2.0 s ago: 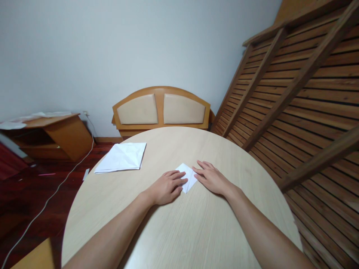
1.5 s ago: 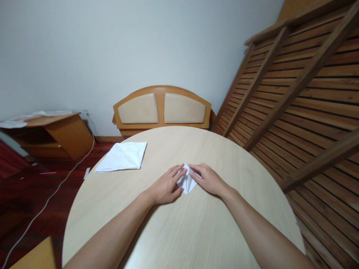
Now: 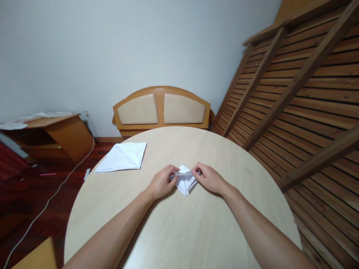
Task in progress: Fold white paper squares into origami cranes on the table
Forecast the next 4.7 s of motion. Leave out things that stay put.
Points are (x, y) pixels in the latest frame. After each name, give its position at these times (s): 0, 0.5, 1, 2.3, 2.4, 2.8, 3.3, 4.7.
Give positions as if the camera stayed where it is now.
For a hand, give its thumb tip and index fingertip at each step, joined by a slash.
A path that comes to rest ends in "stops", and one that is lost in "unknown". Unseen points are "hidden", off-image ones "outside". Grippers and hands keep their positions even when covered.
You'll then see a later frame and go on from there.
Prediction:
small folded white origami paper: (185, 180) (185, 183) (187, 182) (186, 189) (186, 189) (185, 189) (185, 191) (184, 185)
left hand: (177, 177)/(180, 173) (176, 174)/(176, 173) (177, 170)/(180, 172) (176, 171)/(175, 174) (176, 171)/(175, 174) (176, 171)/(176, 170) (179, 171)/(176, 167) (177, 174)/(181, 164)
right hand: (193, 172)/(193, 174) (191, 173)/(189, 177) (192, 169)/(194, 174) (191, 168)/(185, 171) (191, 169)/(188, 173) (187, 176)/(186, 178) (182, 188)/(184, 180) (186, 183)/(182, 178)

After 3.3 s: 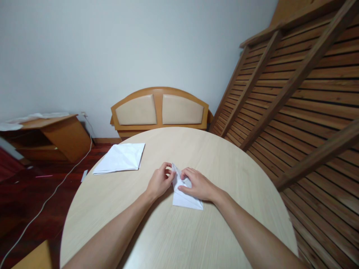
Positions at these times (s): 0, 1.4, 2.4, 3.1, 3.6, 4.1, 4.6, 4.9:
small folded white origami paper: (183, 191) (182, 186) (181, 177) (182, 171) (186, 172) (187, 175) (185, 175) (181, 174)
left hand: (176, 171)/(174, 168) (175, 174)/(178, 164) (175, 180)/(177, 169) (175, 174)/(175, 177) (173, 168)/(171, 162) (180, 181)/(184, 170) (175, 183)/(183, 176) (173, 183)/(181, 176)
right hand: (180, 189)/(182, 181) (184, 183)/(180, 178) (181, 188)/(177, 178) (187, 170)/(184, 170) (192, 164)/(191, 157) (193, 165)/(191, 159) (196, 167)/(193, 164) (186, 185)/(179, 177)

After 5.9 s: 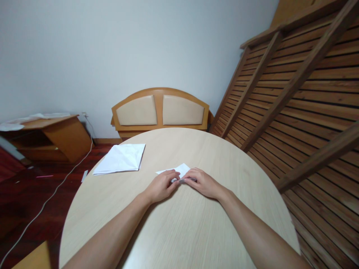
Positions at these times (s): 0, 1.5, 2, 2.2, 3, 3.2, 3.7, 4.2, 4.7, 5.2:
small folded white origami paper: (181, 172) (177, 168) (178, 173) (178, 172) (183, 176) (182, 177) (183, 179) (184, 177) stops
left hand: (179, 182)/(182, 181) (175, 178)/(179, 177) (174, 177)/(176, 173) (175, 179)/(177, 174) (179, 190)/(184, 178) (178, 193)/(185, 179) (176, 198)/(185, 174) (181, 198)/(188, 182) (181, 194)/(189, 181) (181, 194)/(189, 181)
right hand: (184, 181)/(182, 183) (188, 177)/(188, 169) (184, 190)/(184, 196) unknown

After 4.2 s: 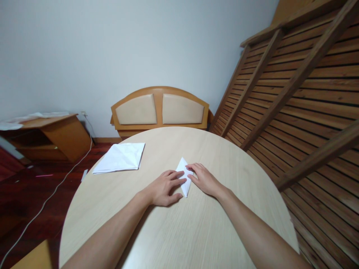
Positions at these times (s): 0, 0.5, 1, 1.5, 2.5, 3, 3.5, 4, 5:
left hand: (181, 197)/(188, 181) (181, 193)/(188, 180) (181, 193)/(188, 180) (181, 193)/(189, 181) (181, 188)/(188, 178) (182, 187)/(183, 169) (180, 180)/(180, 166) (177, 182)/(181, 169) (175, 175)/(177, 172)
right hand: (189, 175)/(185, 168) (187, 189)/(183, 168) (186, 197)/(181, 170) (189, 174)/(185, 166) (189, 175)/(184, 170) (185, 177)/(183, 172) (188, 178)/(184, 172) (193, 178)/(188, 177) (191, 173)/(191, 176)

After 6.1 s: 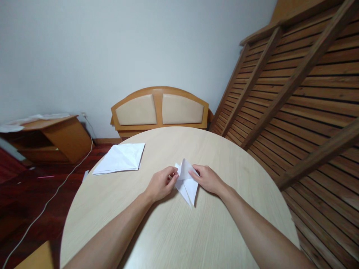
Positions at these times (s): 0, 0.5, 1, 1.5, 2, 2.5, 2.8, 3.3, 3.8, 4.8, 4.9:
small folded white origami paper: (187, 182) (186, 183) (186, 183) (184, 185) (188, 187) (189, 186) (187, 186) (181, 188) (182, 190) (181, 175) (182, 175)
left hand: (177, 175)/(180, 174) (178, 179)/(181, 174) (177, 180)/(178, 171) (177, 178)/(179, 169) (180, 181)/(183, 172) (182, 185)/(185, 175) (178, 178)/(182, 174) (175, 178)/(177, 172) (177, 182)/(184, 177) (176, 181)/(179, 167) (177, 182)/(182, 172)
right hand: (189, 171)/(193, 178) (188, 172)/(190, 176) (189, 171)/(189, 170) (187, 173)/(185, 170) (190, 176)/(188, 173) (189, 174)/(190, 173) (188, 174)/(189, 174) (184, 185)/(182, 182) (185, 189)/(182, 186) (188, 178)/(182, 176) (188, 177)/(182, 176)

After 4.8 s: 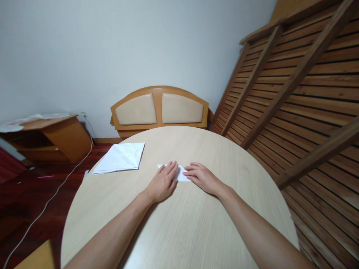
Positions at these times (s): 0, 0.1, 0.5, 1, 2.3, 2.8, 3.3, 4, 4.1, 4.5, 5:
small folded white origami paper: (181, 174) (182, 174) (175, 170) (175, 170) (178, 172) (179, 172) (179, 173) (178, 173) (178, 172) (180, 170) (182, 171)
left hand: (176, 180)/(179, 166) (177, 181)/(182, 171) (173, 176)/(175, 168) (173, 176)/(175, 168) (178, 180)/(172, 166) (177, 179)/(177, 173) (175, 175)/(177, 173) (171, 175)/(176, 173) (170, 175)/(175, 172) (176, 179)/(183, 172) (181, 184)/(183, 172)
right hand: (188, 177)/(182, 175) (188, 177)/(182, 175) (190, 176)/(185, 172) (191, 174)/(188, 174) (183, 183)/(180, 168) (186, 177)/(180, 172) (185, 175)/(182, 176) (179, 194)/(174, 173) (179, 194)/(175, 172) (181, 190)/(178, 170) (185, 182)/(181, 171)

